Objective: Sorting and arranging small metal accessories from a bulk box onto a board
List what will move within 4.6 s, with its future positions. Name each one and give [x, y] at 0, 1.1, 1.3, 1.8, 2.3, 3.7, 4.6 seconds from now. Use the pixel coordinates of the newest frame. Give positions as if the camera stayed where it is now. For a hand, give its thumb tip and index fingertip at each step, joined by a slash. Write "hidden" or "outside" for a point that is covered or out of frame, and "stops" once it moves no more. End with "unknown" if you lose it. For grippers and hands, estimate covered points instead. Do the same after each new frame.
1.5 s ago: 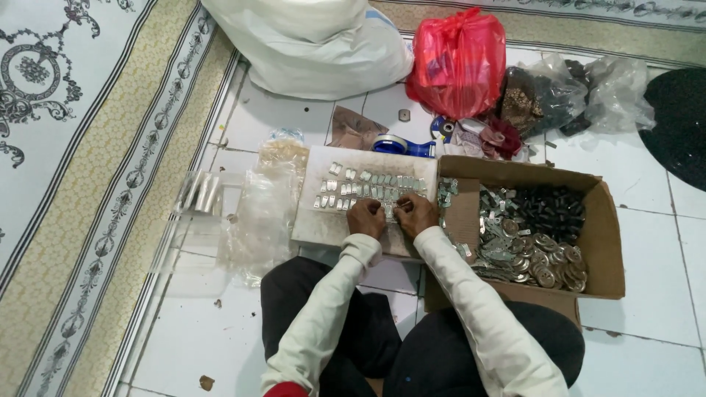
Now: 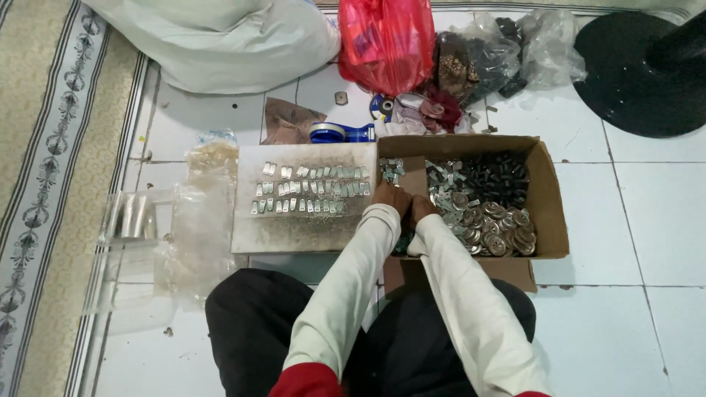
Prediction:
small silver metal clip: hidden [403, 190] [402, 189] [404, 187] [402, 185] [406, 184] [354, 193]
small silver metal clip: hidden [409, 189] [410, 188] [414, 186] [414, 190] [414, 182] [372, 190]
left hand: [397, 201]/[394, 207] [401, 195]/[406, 184] [405, 193]/[405, 181] [404, 193]/[406, 182] [401, 190]/[406, 182] [402, 189]/[406, 180] [348, 195]/[353, 188]
right hand: [412, 210]/[411, 206] [407, 192]/[407, 191] [408, 189]/[407, 187] [410, 193]/[413, 186] [416, 194]/[419, 189] [407, 190]/[410, 183] [369, 197]/[372, 190]

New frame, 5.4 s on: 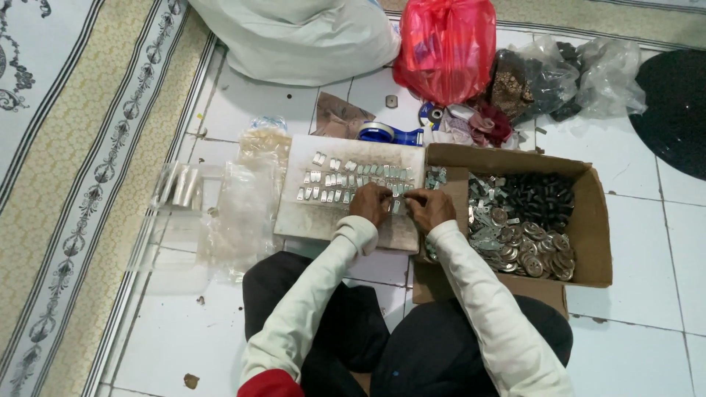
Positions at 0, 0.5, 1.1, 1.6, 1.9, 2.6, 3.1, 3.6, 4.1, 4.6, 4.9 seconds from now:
small silver metal clip: hidden hidden hidden hidden [458, 205] [419, 204] [416, 204] [417, 202] [418, 207] hidden hidden
left hand: [388, 201]/[391, 196] [389, 201]/[391, 197] [443, 220]/[441, 226] [438, 216]/[435, 221] [443, 216]/[441, 220] [411, 203]/[412, 198] [407, 203]/[408, 200] [410, 204]/[410, 198] [374, 248]/[372, 246] [312, 221]/[309, 218] [253, 201]/[245, 200]
right hand: [411, 203]/[404, 196] [407, 204]/[410, 193] [459, 223]/[452, 215] [459, 216]/[453, 217] [462, 210]/[452, 201] [423, 204]/[423, 199] [420, 203]/[420, 199] [420, 202]/[418, 194] [437, 190]/[437, 186] [355, 224]/[355, 218] [278, 197]/[281, 191]

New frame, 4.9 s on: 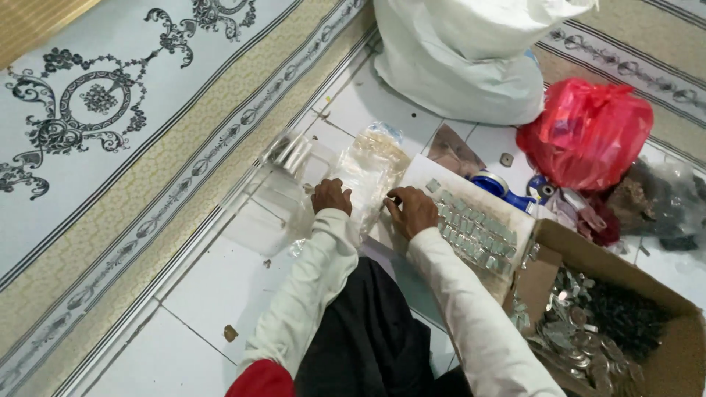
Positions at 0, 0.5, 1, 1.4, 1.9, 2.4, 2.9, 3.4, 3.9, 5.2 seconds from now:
small clear plastic bag: hidden [352, 195] [356, 194] [407, 190] [472, 215] [477, 226] [464, 229] [458, 232] [433, 215] [430, 221]
left hand: [348, 192]/[340, 188] [338, 192]/[333, 188] [345, 175]/[345, 183] [385, 170]/[394, 166] [470, 204]/[454, 196] [460, 213]/[459, 206] [458, 212]/[460, 208] [447, 220]/[446, 215] [417, 209]/[421, 205] [411, 212]/[412, 208]
right hand: [387, 201]/[390, 197] [361, 199]/[366, 195] [372, 179]/[379, 164] [430, 174]/[425, 167] [482, 215]/[484, 210] [489, 223]/[495, 225] [472, 232]/[469, 232] [462, 242]/[471, 219] [520, 226]/[521, 222] [502, 229]/[507, 226]

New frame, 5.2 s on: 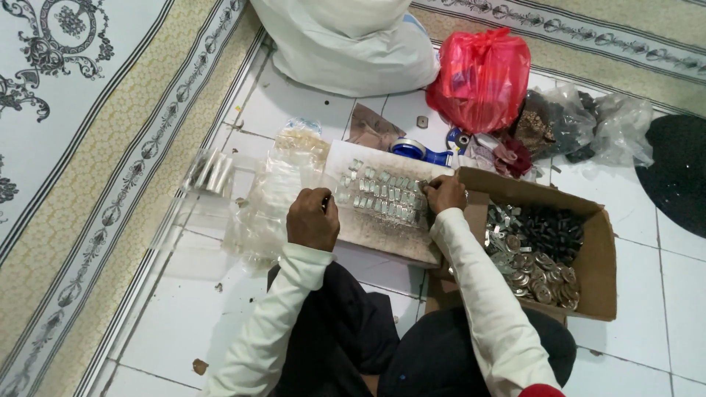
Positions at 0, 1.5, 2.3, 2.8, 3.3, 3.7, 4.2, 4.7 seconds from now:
small clear plastic bag: [347, 203] [362, 203] [362, 210] [363, 211] [372, 211] stops
flat silver metal plate: hidden hidden [424, 184] [427, 185] [377, 201] hidden hidden hidden
left hand: [328, 200]/[327, 196] [347, 198]/[346, 191] [347, 201]/[346, 196] [348, 201]/[347, 196] [363, 194]/[359, 191] stops
right hand: [426, 189]/[430, 184] [429, 171]/[429, 162] [431, 189]/[415, 181] [426, 191]/[425, 185] [381, 200]/[388, 194] [403, 172]/[405, 166] [371, 200]/[366, 188] [427, 186]/[424, 173]

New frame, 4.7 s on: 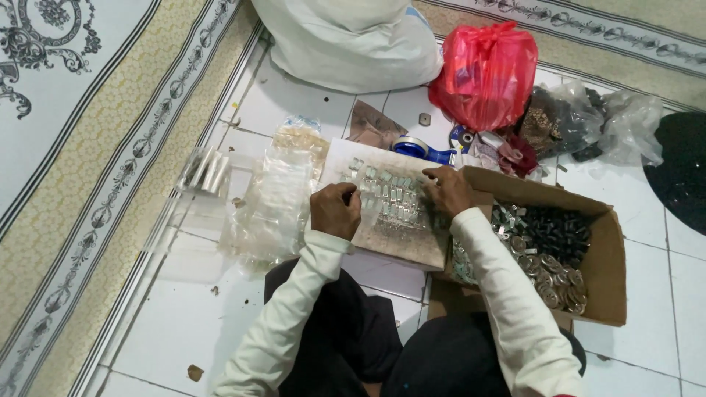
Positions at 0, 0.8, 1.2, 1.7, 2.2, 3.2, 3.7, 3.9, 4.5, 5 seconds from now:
flat silver metal plate: hidden [420, 184] [415, 184] [368, 201] hidden hidden hidden hidden hidden hidden
flat silver metal plate: hidden hidden hidden hidden hidden [411, 181] [413, 181] [412, 167] [367, 193] hidden
right hand: [427, 185]/[423, 172] [414, 189]/[419, 175] [414, 186]/[420, 180] [372, 205]/[375, 197] [379, 183]/[374, 178] [415, 184]/[410, 183] [416, 185]/[418, 181] [418, 171]/[417, 168] [377, 200]/[369, 194] [402, 181]/[386, 170]

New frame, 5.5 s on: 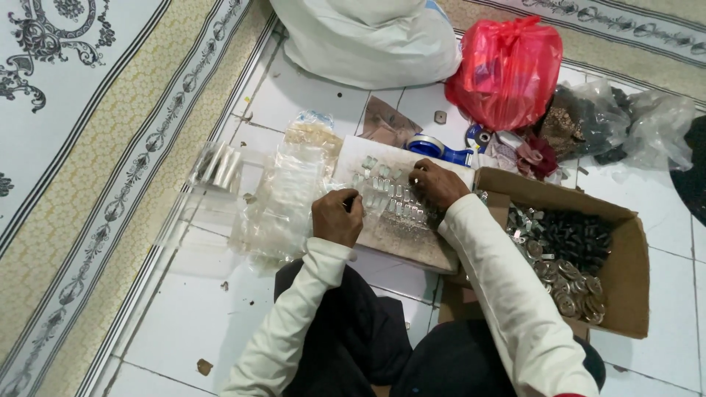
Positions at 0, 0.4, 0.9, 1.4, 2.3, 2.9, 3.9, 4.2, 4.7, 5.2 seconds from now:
small clear plastic bag: [375, 206] [373, 208] [378, 203] [375, 200] [368, 200] [370, 199] [363, 197] [360, 199] [353, 199] [352, 200]
flat silver metal plate: [413, 179] [414, 180] [394, 175] hidden hidden hidden hidden hidden hidden hidden
left hand: [359, 198]/[356, 195] [359, 200]/[357, 196] [364, 193]/[361, 190] [360, 192]/[359, 190] [348, 196]/[346, 194] [353, 194]/[351, 191] [343, 197]/[342, 194] [339, 198]/[338, 195] stops
right hand: [416, 184]/[408, 179] [416, 186]/[412, 181] [396, 179]/[398, 166] [405, 162]/[400, 156] [388, 174]/[387, 162] [387, 167]/[387, 156] [383, 173]/[387, 164] [381, 169]/[387, 160] [377, 161]/[364, 159] [388, 171]/[383, 161]

